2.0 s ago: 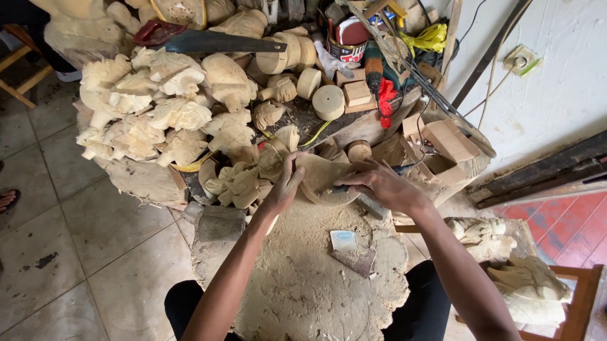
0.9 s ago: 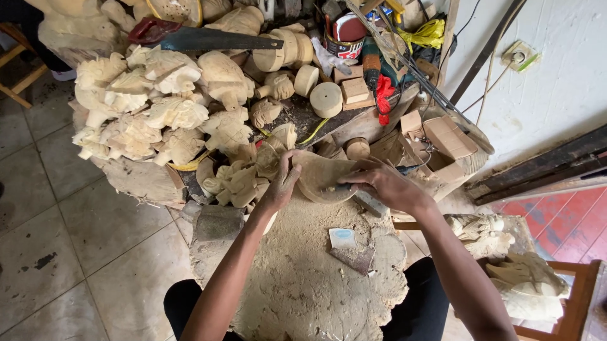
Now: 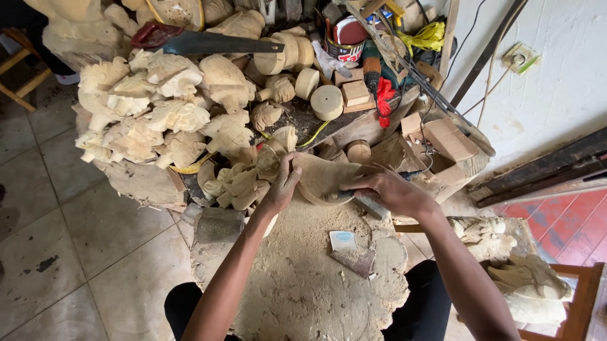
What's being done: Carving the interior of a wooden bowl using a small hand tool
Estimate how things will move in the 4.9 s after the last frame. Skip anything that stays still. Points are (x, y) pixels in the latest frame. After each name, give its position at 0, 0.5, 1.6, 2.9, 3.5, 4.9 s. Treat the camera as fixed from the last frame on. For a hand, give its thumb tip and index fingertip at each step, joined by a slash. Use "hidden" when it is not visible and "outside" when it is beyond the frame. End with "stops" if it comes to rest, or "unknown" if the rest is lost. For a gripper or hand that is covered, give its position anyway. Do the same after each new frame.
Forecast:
corded rotary carving tool: (368, 186) (364, 173) (349, 172) (349, 171) (351, 170) (358, 174)
left hand: (298, 167)/(301, 154) (299, 170)/(301, 155) (300, 170)/(290, 145) (302, 168)/(291, 142) (302, 167)/(291, 142) (327, 189)/(304, 157)
right hand: (356, 198)/(338, 191) (340, 181)/(328, 172) (324, 175)/(319, 167) (326, 171)/(321, 162) (331, 171)/(327, 164) (337, 173)/(332, 166)

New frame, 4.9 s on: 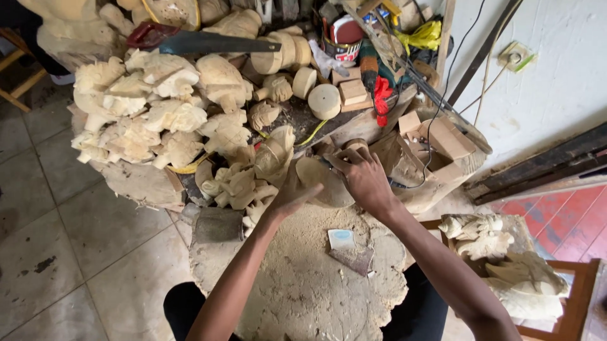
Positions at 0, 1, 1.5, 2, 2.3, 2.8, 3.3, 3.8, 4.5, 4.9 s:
corded rotary carving tool: (357, 173) (366, 182) (367, 179) (368, 183) (370, 180) (370, 183) (377, 180) (375, 179) stops
left hand: (326, 188)/(303, 157) (328, 186)/(302, 153) (329, 190)/(298, 151) (337, 199)/(302, 149) (333, 200)/(297, 152) (335, 198)/(300, 152) (336, 203)/(301, 155) (335, 199)/(304, 148) (333, 196)/(305, 141) (324, 199)/(302, 146)
right hand: (335, 173)/(330, 165) (342, 178)/(337, 171) (355, 182)/(348, 175) (346, 179)/(339, 171) (351, 176)/(346, 169) (346, 174)/(338, 171) (358, 171)/(353, 169) (352, 175)/(342, 165) (348, 180)/(344, 179) (349, 183)/(341, 180)

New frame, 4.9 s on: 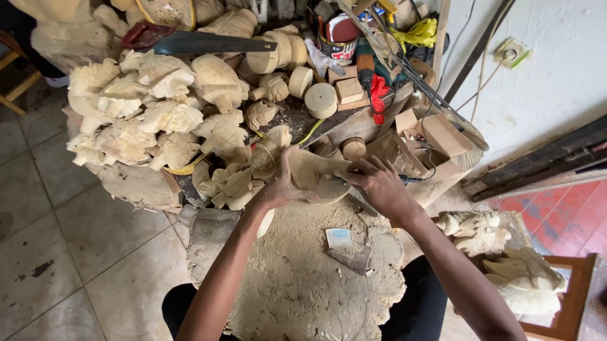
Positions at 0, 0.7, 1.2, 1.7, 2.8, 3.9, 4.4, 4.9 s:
corded rotary carving tool: (369, 178) (369, 181) (357, 163) (346, 149) (349, 152) (348, 152) (352, 157) (353, 153)
left hand: (322, 200)/(300, 147) (326, 200)/(305, 147) (328, 201)/(301, 142) (321, 205)/(291, 136) (327, 204)/(313, 148) stops
right hand: (347, 183)/(339, 181) (350, 185)/(341, 181) (338, 168)/(328, 165) (329, 158)/(320, 153) (334, 164)/(317, 157) (333, 163)/(314, 157) (340, 171)/(324, 168) (338, 164)/(319, 158)

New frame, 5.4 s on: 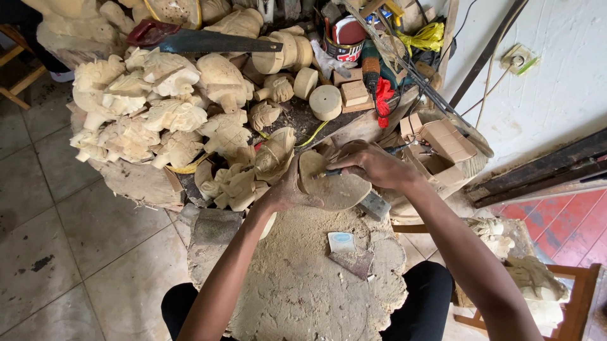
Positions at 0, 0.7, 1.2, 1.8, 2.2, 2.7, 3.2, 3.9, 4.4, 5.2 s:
corded rotary carving tool: (360, 163) (353, 159) (353, 167) (352, 166) (355, 169) (357, 167) (362, 168) (366, 151) stops
right hand: (345, 175)/(326, 171) (336, 170)/(318, 163) (332, 178)/(309, 174) (335, 177)/(312, 174) (339, 181)/(318, 179) (340, 177)/(319, 172) (349, 179)/(329, 170) (346, 161)/(330, 153) (351, 166)/(337, 161) (353, 166)/(333, 160)

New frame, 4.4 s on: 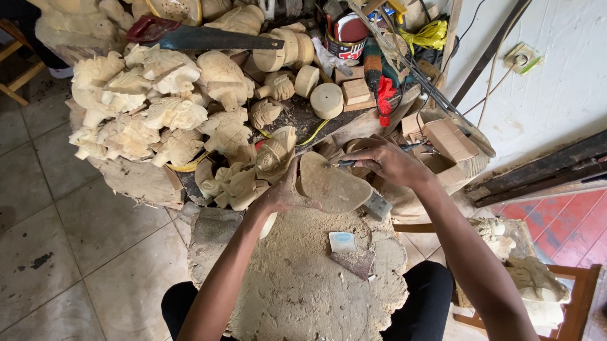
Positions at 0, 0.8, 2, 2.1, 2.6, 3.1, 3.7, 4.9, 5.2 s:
corded rotary carving tool: (372, 157) (368, 154) (365, 155) (364, 154) (363, 160) (370, 160) (381, 173) (382, 191) (383, 189)
left hand: (322, 210)/(313, 153) (319, 211)/(308, 153) (326, 218)/(316, 155) (325, 219)/(314, 155) (323, 218)/(312, 154) (325, 218)/(313, 152) (322, 213)/(308, 150) (341, 205)/(300, 151) (339, 201)/(307, 152)
right hand: (354, 167)/(339, 162) (356, 167)/(336, 160) (342, 167)/(335, 156) (344, 166)/(337, 155) (341, 174)/(338, 164) (350, 176)/(343, 166) (353, 183)/(358, 179) (361, 185)/(362, 179) (363, 184)/(365, 178)

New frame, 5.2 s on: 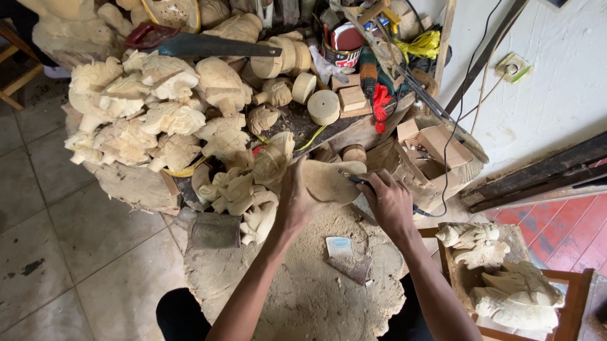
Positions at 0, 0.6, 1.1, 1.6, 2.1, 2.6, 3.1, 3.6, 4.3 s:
corded rotary carving tool: (379, 192) (379, 192) (377, 194) (377, 193) (380, 196) (379, 198) (370, 193) stops
left hand: (336, 204)/(304, 155) (322, 190)/(310, 149) (309, 192)/(306, 157) (333, 201)/(310, 152) (314, 189)/(309, 154) (320, 198)/(310, 156) (328, 201)/(311, 155) stops
right hand: (360, 187)/(362, 181) (359, 188)/(359, 182) (357, 191)/(358, 188) (357, 191)/(357, 186) (358, 196)/(358, 195) (356, 198)/(356, 197) (348, 191)/(349, 188) (341, 194)/(340, 193) (340, 196)/(343, 198)

